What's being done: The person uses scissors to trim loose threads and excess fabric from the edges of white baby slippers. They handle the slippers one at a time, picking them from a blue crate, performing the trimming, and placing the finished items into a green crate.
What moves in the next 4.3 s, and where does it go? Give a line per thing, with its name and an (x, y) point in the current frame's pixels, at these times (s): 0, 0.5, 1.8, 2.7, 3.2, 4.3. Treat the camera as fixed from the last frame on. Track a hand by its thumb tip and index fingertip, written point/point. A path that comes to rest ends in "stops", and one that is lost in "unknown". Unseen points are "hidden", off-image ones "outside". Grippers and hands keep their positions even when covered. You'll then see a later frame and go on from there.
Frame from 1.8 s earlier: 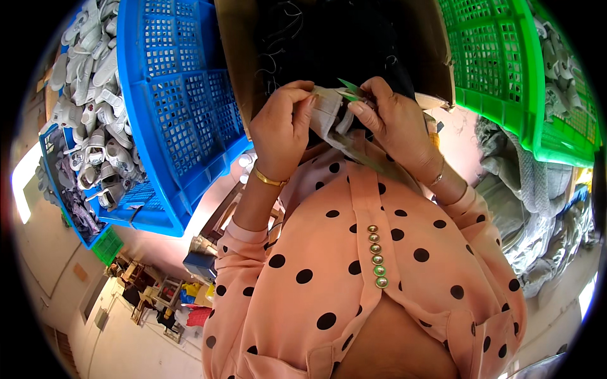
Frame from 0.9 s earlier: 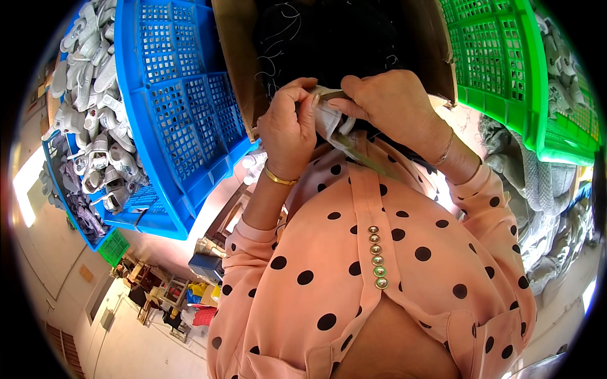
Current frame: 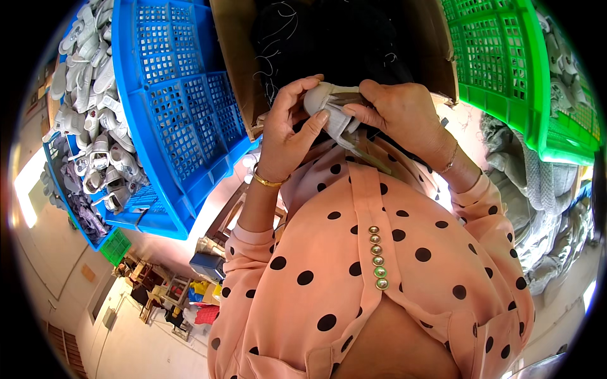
white baby slipper with cartoon print: (334, 114) (330, 114) (325, 112) (358, 111) (370, 130) (365, 125)
green-handled thread scissors: (353, 97) (344, 95) (355, 84) (364, 72) (406, 98) (404, 98)
left hand: (327, 114)/(315, 81) (321, 112)/(313, 82) (268, 79)/(280, 79) (332, 103)/(331, 100) (347, 82)/(353, 92) (354, 100)/(355, 97)
right hand: (346, 113)/(374, 102) (339, 107)/(366, 103) (350, 93)/(352, 81) (356, 97)/(365, 69) (380, 111)/(399, 98) (378, 113)/(391, 99)

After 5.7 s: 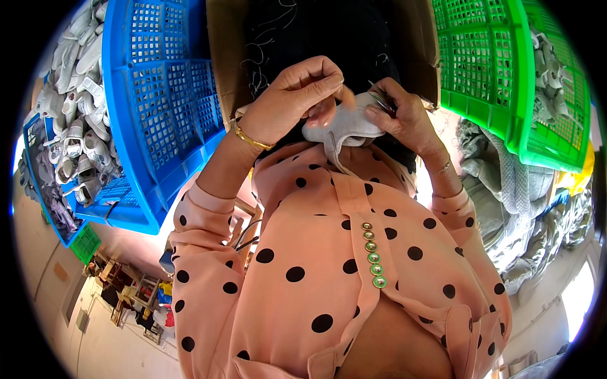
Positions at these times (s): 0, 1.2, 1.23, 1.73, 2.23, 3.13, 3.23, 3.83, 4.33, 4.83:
white baby slipper with cartoon print: (345, 125) (357, 129) (356, 128) (339, 129) (337, 172) (330, 179) (329, 179) (329, 179) (331, 181) (333, 183)
green-handled thread scissors: (383, 99) (376, 97) (375, 95) (391, 80) (379, 122) (351, 138) stops
left hand: (339, 80)/(340, 92) (334, 83)/(333, 88) (324, 90)/(329, 83) (319, 106)/(322, 102) (306, 109)/(309, 113) (326, 125)/(330, 130) (325, 124)/(330, 129) (324, 123)/(329, 128) (326, 125)/(330, 132) (329, 126)/(334, 132)
right hand: (363, 113)/(376, 94) (373, 104)/(401, 103) (372, 101)/(400, 101) (366, 90)/(381, 73) (352, 135)/(349, 131) (348, 155)/(381, 137) (349, 153)/(377, 136) (347, 151)/(379, 138) (348, 151)/(380, 139) (351, 155)/(383, 141)

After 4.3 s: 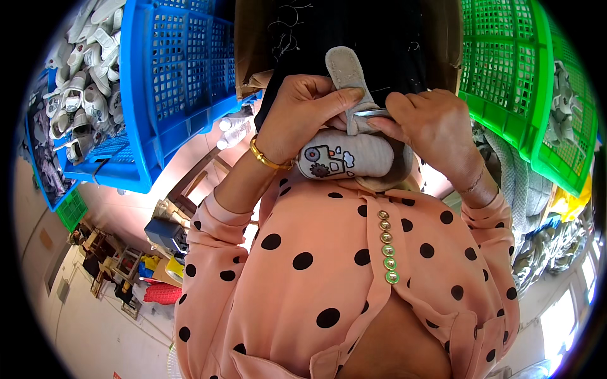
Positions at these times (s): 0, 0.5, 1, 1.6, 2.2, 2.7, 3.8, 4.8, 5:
white baby slipper with cartoon print: (353, 153) (355, 155) (356, 155) (367, 148) (365, 146) (368, 144) (371, 145) (377, 134) (376, 134)
green-handled thread scissors: (377, 113) (380, 115) (387, 105) (403, 77) (405, 87) (409, 87) (420, 71) (417, 91) (417, 94)
left hand: (358, 93)/(358, 103) (362, 94)/(362, 104) (364, 95)/(363, 107) (347, 104)/(346, 99) (336, 57)/(337, 55) (367, 65)/(368, 81) (371, 81)/(375, 89) (371, 83)/(368, 75) (351, 75)/(348, 72)
right hand: (374, 125)/(408, 118) (377, 129)/(412, 120) (381, 119)/(413, 108) (379, 88)/(368, 91) (382, 90)/(369, 91) (396, 102)/(422, 98) (409, 79)/(409, 83) (389, 100)/(398, 91) (389, 102)/(398, 95)

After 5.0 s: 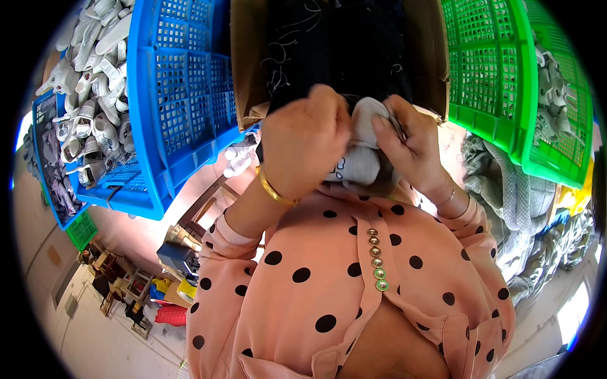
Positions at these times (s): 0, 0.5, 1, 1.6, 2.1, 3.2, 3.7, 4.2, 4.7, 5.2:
white baby slipper with cartoon print: (360, 161) (363, 162) (366, 148) (366, 144) (363, 146) (375, 122) (373, 66) (381, 132) (366, 129) (367, 137)
green-handled thread scissors: (396, 119) (413, 100) (389, 100) (379, 96) (397, 82) (421, 70) (417, 59) (424, 76) (414, 70) (403, 76)
left hand: (335, 107)/(331, 105) (358, 133)/(363, 119) (357, 104)/(358, 104) (353, 103)/(356, 101) (340, 96)/(342, 94) (366, 109)/(365, 92) (366, 97)/(367, 94) (377, 92)/(373, 79) (351, 76)/(361, 72) (354, 86)/(363, 82)
right hand: (370, 130)/(378, 122) (389, 105)/(385, 114) (378, 115)/(412, 106) (376, 106)/(405, 102) (374, 86)/(378, 94) (398, 75)/(388, 88) (372, 93)/(392, 67) (390, 73)/(372, 44) (400, 92)/(450, 86) (398, 93)/(447, 93)

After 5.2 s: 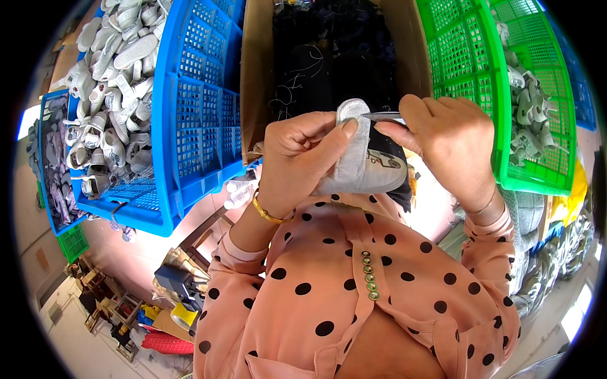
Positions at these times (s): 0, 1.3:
white baby slipper with cartoon print: (360, 166) (365, 138)
green-handled thread scissors: (389, 116) (412, 88)
left hand: (350, 125)/(357, 122) (342, 114)/(335, 95)
right hand: (385, 130)/(424, 127) (385, 97)/(387, 113)

